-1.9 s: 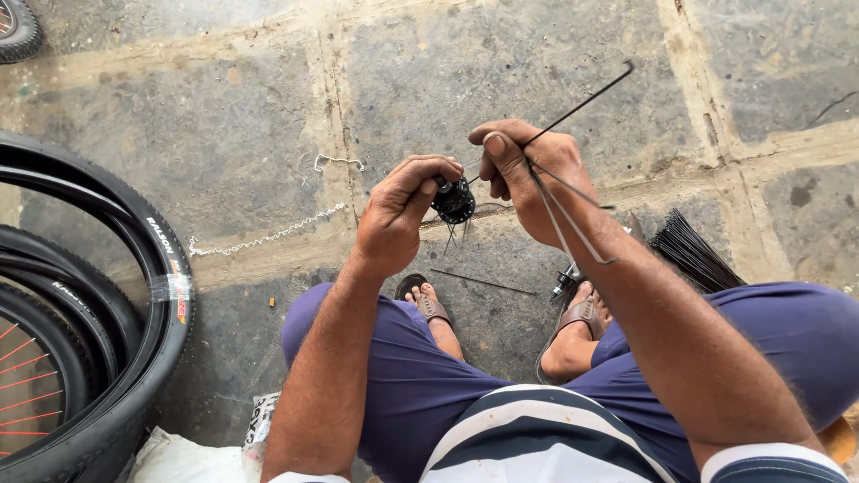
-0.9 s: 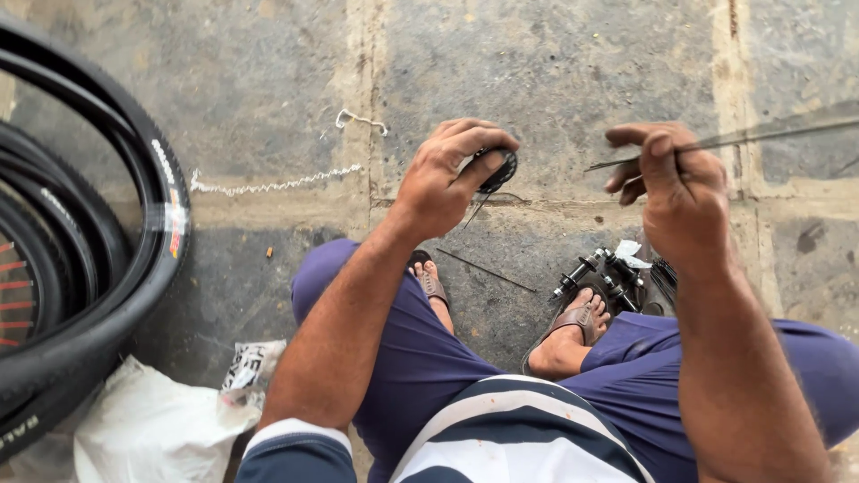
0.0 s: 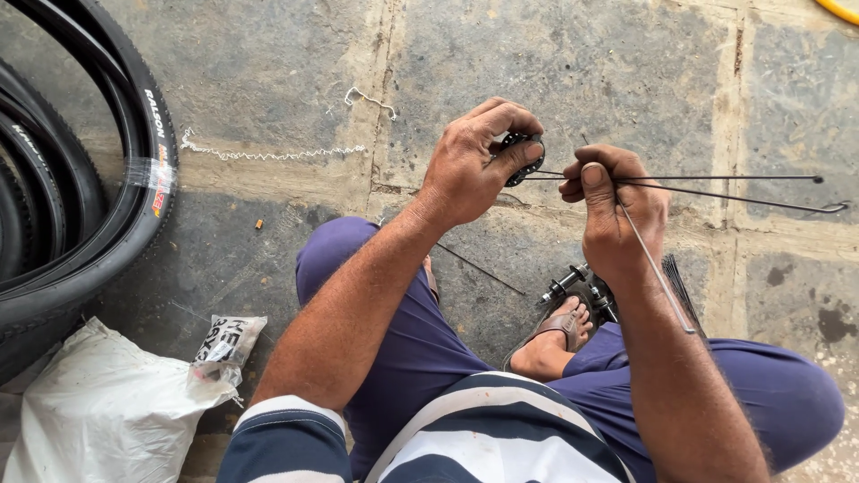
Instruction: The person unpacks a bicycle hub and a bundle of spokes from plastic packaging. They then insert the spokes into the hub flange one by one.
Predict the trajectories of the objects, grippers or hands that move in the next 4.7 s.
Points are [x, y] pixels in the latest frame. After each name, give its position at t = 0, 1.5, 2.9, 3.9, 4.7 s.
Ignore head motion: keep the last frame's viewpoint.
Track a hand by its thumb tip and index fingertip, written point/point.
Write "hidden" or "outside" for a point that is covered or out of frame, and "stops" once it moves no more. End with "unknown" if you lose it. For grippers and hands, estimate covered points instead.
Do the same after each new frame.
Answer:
black bicycle hub: [517, 157] [520, 156] [483, 139] [503, 143] [512, 158]
small bunch of black spokes: [658, 186] [713, 80] hidden hidden hidden
single black spoke: [479, 268] [479, 268] [480, 292] [701, 48] hidden
left hand: [542, 150]/[538, 135] [538, 149]/[541, 135] [482, 127]/[491, 115] [506, 122]/[520, 115] [498, 143]/[513, 136]
right hand: [590, 163]/[580, 153] [666, 59]/[611, 115] [471, 305]/[460, 305] [705, 41]/[687, 55] [608, 195]/[617, 190]

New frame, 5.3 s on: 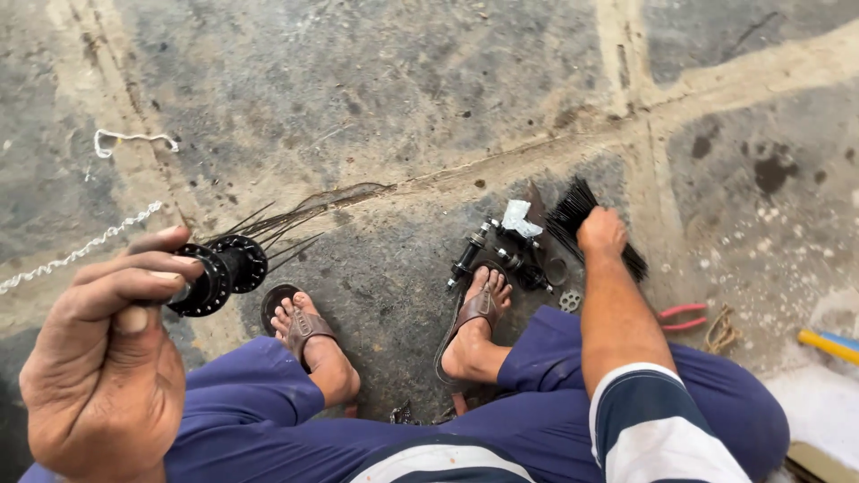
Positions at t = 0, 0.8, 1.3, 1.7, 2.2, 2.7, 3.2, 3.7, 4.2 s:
black bicycle hub: [215, 274] [236, 253] [272, 206] [255, 190] [244, 161] [260, 182] [275, 179] stops
large handful of black spokes: hidden [595, 198] [580, 126] [435, 200] [508, 74] [438, 81] [411, 86] [365, 68] [298, 132]
left hand: [145, 298]/[164, 290] [203, 249]/[223, 233] [249, 185]/[274, 174] [229, 170]/[256, 158] [228, 149]/[244, 127] [233, 161]/[256, 140] [256, 162]/[273, 139] [260, 163]/[276, 139] [253, 159]/[275, 139]
right hand: [586, 223]/[595, 211] [596, 223]/[598, 203] [566, 148]/[574, 143] [401, 196]/[408, 191] [464, 99]/[459, 96] [372, 103]/[363, 92] [334, 107]/[334, 104] [290, 100]/[298, 100] [278, 171]/[307, 165]

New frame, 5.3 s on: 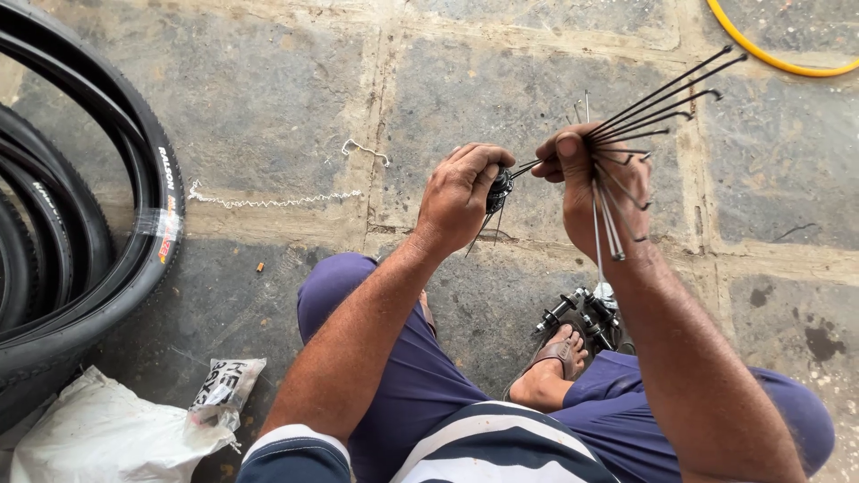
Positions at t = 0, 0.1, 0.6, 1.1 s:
large handful of black spokes: [604, 138] [601, 140] [609, 142] [529, 201]
right hand: [567, 138]/[556, 145] [562, 141]/[554, 148] [568, 142]/[556, 151] [516, 187]/[518, 173]

